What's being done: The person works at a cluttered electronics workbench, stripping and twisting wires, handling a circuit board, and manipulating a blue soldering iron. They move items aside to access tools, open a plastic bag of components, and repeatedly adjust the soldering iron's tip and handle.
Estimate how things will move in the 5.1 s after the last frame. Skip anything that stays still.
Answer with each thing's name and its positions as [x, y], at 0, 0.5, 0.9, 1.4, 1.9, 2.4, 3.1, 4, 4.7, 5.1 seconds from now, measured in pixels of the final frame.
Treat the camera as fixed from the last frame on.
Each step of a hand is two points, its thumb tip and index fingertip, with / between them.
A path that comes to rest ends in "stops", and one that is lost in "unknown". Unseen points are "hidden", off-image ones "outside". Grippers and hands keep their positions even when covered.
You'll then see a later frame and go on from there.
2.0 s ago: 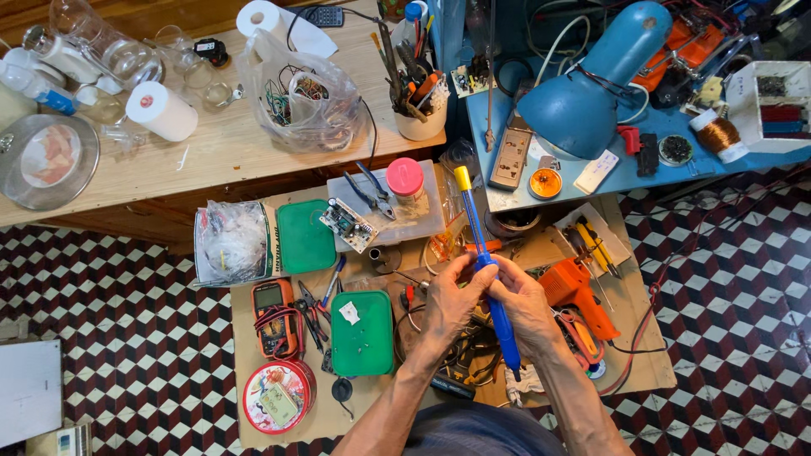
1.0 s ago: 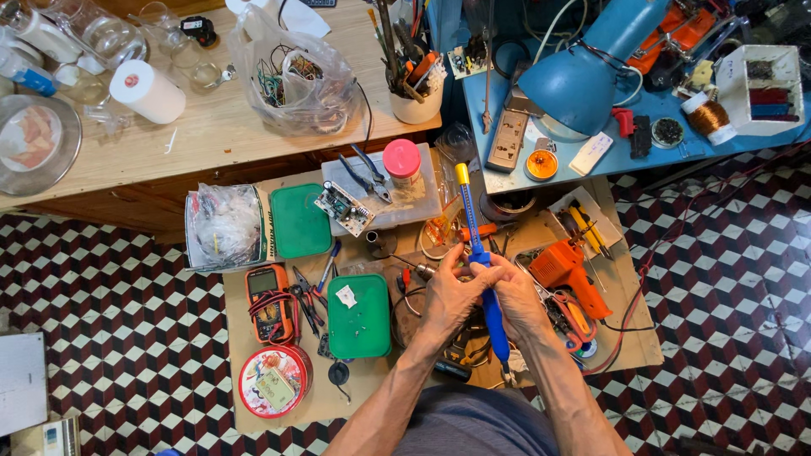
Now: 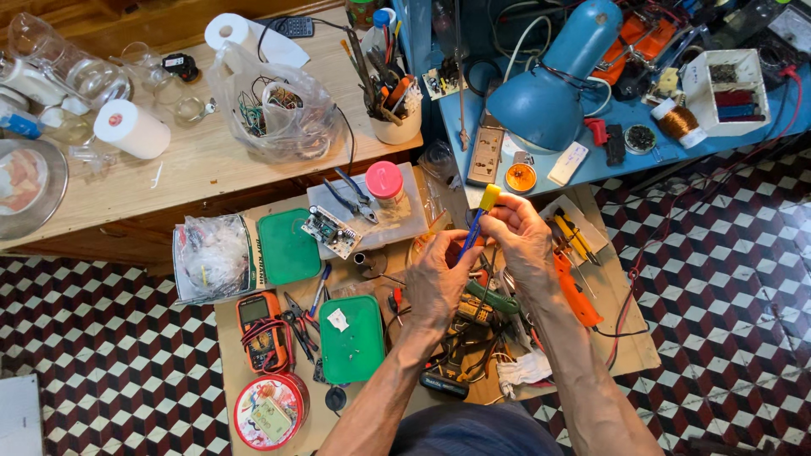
blue desoldering pump with yellow plunger cap: [466, 246] [483, 269] [484, 269] [476, 268] [481, 271] [485, 258] [472, 252] [448, 264] stops
blue pump barrel with nozzle: hidden hidden hidden hidden hidden [469, 330] [451, 324] [428, 330] stops
left hand: [481, 248]/[468, 235] [487, 285]/[479, 267] [485, 286]/[482, 270] [481, 283]/[481, 269] [486, 286]/[476, 258] [493, 256]/[492, 237] [478, 246]/[482, 220] [450, 229]/[464, 208] stops
right hand: [486, 220]/[494, 198] [523, 198]/[533, 178] [523, 195]/[534, 177] [505, 214]/[516, 195] [500, 223]/[508, 207] [501, 203]/[513, 190] [489, 202]/[492, 195] [469, 226]/[467, 208] stops

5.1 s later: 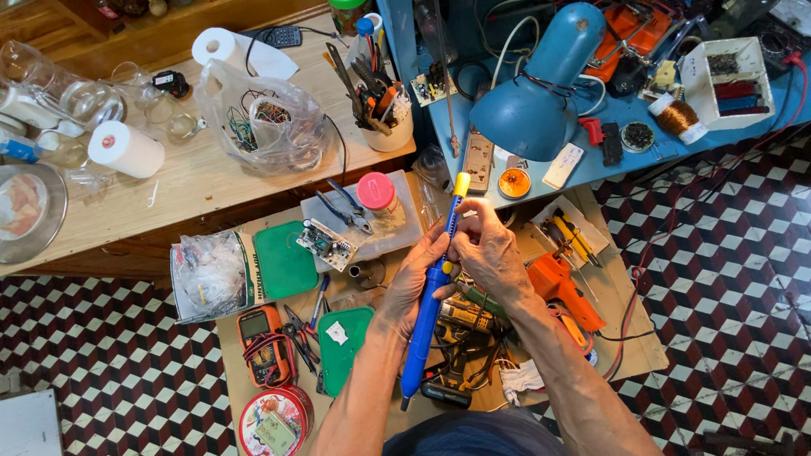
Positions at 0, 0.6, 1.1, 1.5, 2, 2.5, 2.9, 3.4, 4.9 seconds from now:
blue desoldering pump with yellow plunger cap: [441, 271] [442, 271] [470, 266] [477, 268] [478, 271] [482, 273] [482, 275] [481, 280] [449, 293]
blue pump barrel with nozzle: [421, 339] [421, 341] [438, 325] hidden hidden hidden hidden hidden hidden
left hand: [441, 236]/[453, 220] [443, 234]/[456, 230] [453, 271]/[467, 271] [464, 297]/[467, 278] [470, 297]/[470, 277] [471, 299]/[470, 279] [471, 300]/[470, 281] [466, 309]/[468, 292] [449, 319]/[442, 296]
right hand: [458, 233]/[457, 212] [484, 205]/[479, 190] [509, 183]/[509, 166] [530, 188]/[520, 181] [524, 204]/[515, 197] [529, 205]/[520, 198] [531, 205]/[522, 199] [551, 190]/[537, 182] [510, 218]/[499, 205]

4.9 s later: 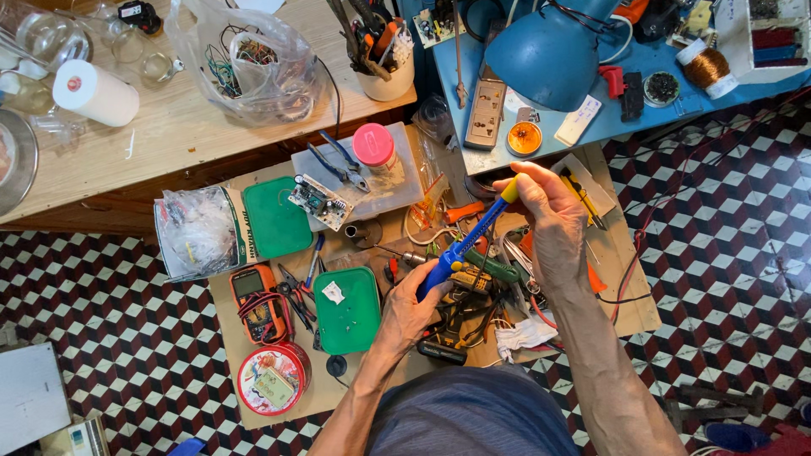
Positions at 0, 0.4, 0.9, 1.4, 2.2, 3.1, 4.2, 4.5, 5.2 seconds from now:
blue desoldering pump with yellow plunger cap: [451, 260] [452, 263] [449, 264] [446, 267] [454, 291] [461, 302] [461, 297] [458, 294] [461, 283]
left hand: [449, 286]/[442, 260] [448, 288]/[445, 262] [452, 285]/[442, 259] [448, 283]/[441, 260] [452, 311]/[450, 279] [457, 319]/[453, 289] [457, 313]/[450, 288] [467, 311]/[449, 298] [458, 291]/[452, 303]
right hand: [524, 180]/[512, 165] [520, 178]/[512, 163] [530, 180]/[520, 166] [523, 183]/[511, 174] [490, 224]/[459, 266] [476, 245]/[464, 288] [486, 229]/[479, 272] [537, 178]/[507, 211] [570, 208]/[519, 218]

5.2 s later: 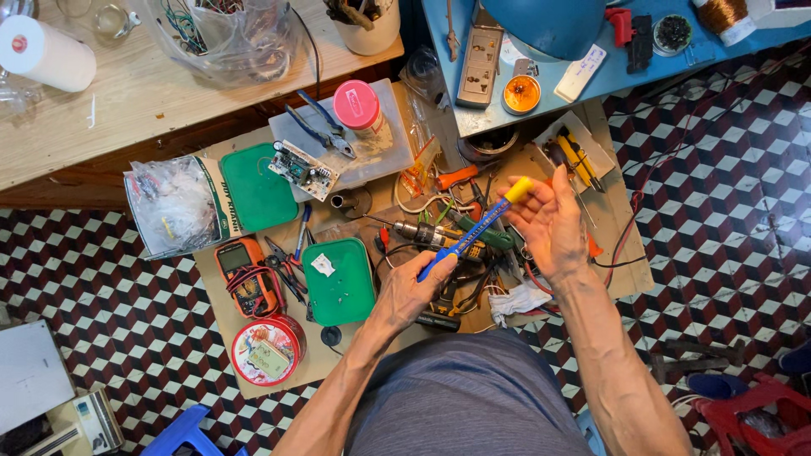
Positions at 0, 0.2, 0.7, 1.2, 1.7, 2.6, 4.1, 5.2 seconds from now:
blue desoldering pump with yellow plunger cap: [454, 252] [450, 247] [437, 257] [426, 275] [463, 274] [494, 199] [495, 241] [469, 270]
blue pump barrel with nozzle: hidden hidden hidden hidden hidden hidden [439, 232] [345, 247]
left hand: [451, 260]/[444, 272] [443, 256]/[437, 281] [439, 273]/[440, 266] [433, 301]/[427, 265] [471, 290]/[449, 265] [503, 222]/[483, 207] [449, 242]/[451, 208] [305, 216]/[323, 226]
right hand: [567, 171]/[514, 183] [560, 206]/[512, 215] [532, 239]/[500, 245] [515, 302]/[494, 303] [486, 301]/[482, 271] [494, 208]/[484, 201] [476, 261]/[480, 253] [462, 290]/[466, 283]

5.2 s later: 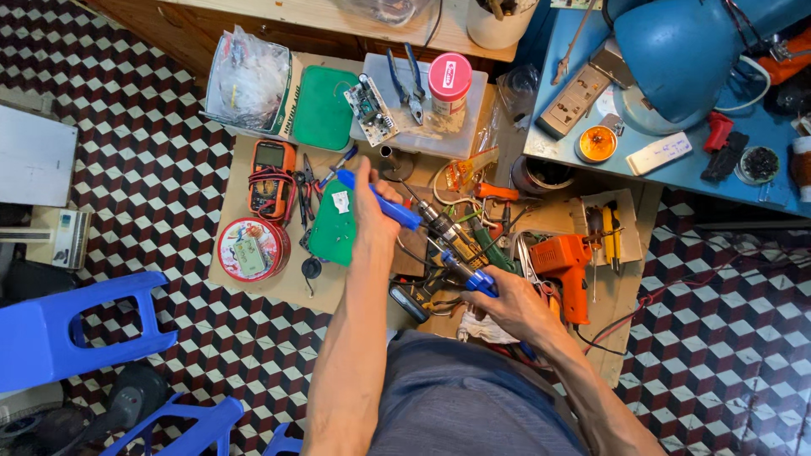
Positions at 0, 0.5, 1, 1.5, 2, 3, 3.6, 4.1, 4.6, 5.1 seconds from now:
blue desoldering pump with yellow plunger cap: [482, 282] [529, 258] [568, 224] [561, 209] [553, 205] [547, 224] [552, 234] [564, 227] [585, 218] [580, 216]
blue pump barrel with nozzle: [383, 203] [411, 224] [425, 213] stops
left hand: [364, 157]/[373, 176] [418, 211]/[410, 210] [445, 219]/[436, 208] [545, 196]/[547, 185] [532, 190]/[539, 182] [514, 196]/[520, 192] [513, 194]/[518, 190] [524, 194]/[537, 189] [546, 180]/[568, 171] [559, 201]/[565, 195]
right hand: [465, 296]/[471, 292] [515, 266]/[516, 271] [564, 230]/[542, 226] [543, 222]/[537, 207] [545, 216]/[544, 200] [529, 227]/[546, 206] [534, 237]/[553, 220] [545, 228]/[571, 207] [565, 218]/[598, 195] [562, 217]/[594, 195]

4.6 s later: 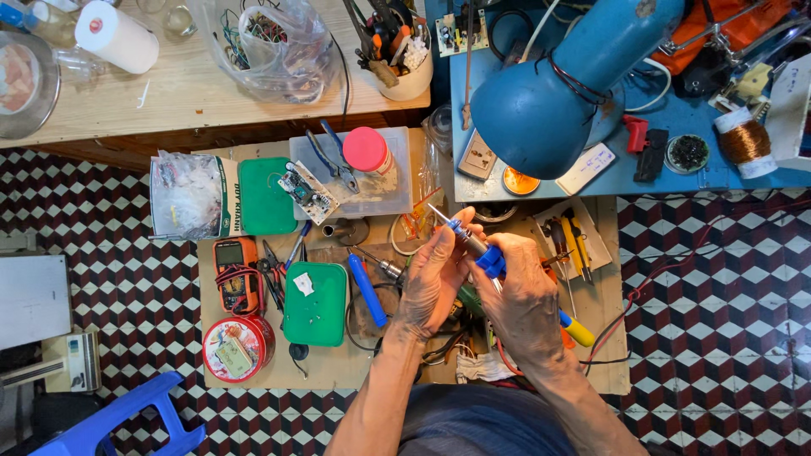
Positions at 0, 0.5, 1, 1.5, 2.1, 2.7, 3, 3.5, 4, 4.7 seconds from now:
blue desoldering pump with yellow plunger cap: [490, 260] [487, 256] [475, 286] [477, 294] [471, 276] [464, 276] [465, 276] [477, 278] [500, 272] [506, 298]
blue pump barrel with nozzle: [367, 290] [367, 290] [367, 290] [367, 290] [367, 290] [367, 290] [367, 290] [367, 290] [367, 290] [355, 268]
left hand: [443, 232]/[469, 212] [464, 246]/[474, 235] [432, 247]/[445, 240] [432, 254]/[444, 246] [445, 257]/[459, 252] [436, 262]/[448, 251] [436, 262]/[439, 246] [470, 283]/[462, 258] [451, 280]/[443, 254] [371, 279]/[332, 255]
right hand: [471, 264]/[492, 239] [468, 264]/[492, 236] [460, 292]/[479, 267] [463, 302]/[481, 278] [457, 289]/[472, 259] [456, 291]/[464, 262] [460, 290]/[467, 267] [478, 295]/[478, 259] [491, 290]/[494, 261] [502, 311]/[507, 286]

